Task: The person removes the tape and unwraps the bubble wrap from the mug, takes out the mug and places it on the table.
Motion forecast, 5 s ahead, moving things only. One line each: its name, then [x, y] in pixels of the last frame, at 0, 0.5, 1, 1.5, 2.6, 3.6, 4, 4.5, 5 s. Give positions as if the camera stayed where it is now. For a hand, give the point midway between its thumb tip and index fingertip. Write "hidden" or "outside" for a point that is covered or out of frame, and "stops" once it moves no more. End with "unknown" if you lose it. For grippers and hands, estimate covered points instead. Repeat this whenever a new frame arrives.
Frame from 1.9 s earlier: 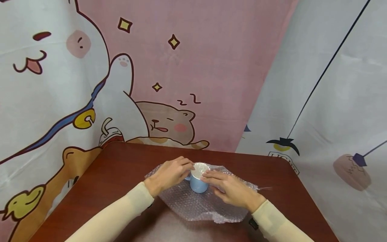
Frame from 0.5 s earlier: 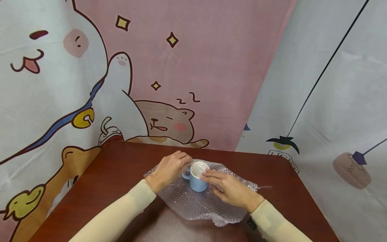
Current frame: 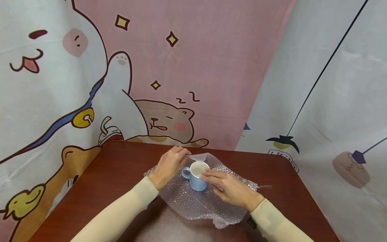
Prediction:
left hand: [194, 157] [193, 154] [192, 154] [190, 160] [188, 165] [186, 167] [184, 169] [184, 174] [185, 177]

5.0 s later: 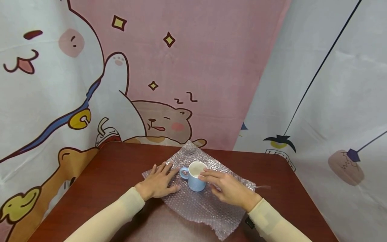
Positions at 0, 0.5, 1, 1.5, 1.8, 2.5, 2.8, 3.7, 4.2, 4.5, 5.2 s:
right hand: [209, 184] [209, 184] [209, 184] [209, 183] [208, 183] [198, 176] [195, 173] [189, 176] stops

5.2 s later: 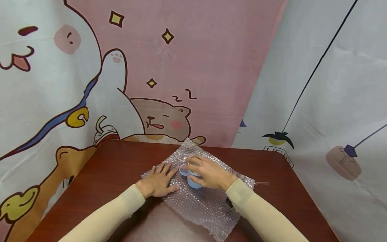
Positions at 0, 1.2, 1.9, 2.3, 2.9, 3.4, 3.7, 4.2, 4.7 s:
light blue mug: [195, 175] [210, 163] [223, 159] [230, 157] [239, 159] stops
right hand: [189, 174] [205, 159] [219, 153] [226, 151] [235, 152] [238, 153] [238, 153] [234, 151] [228, 153]

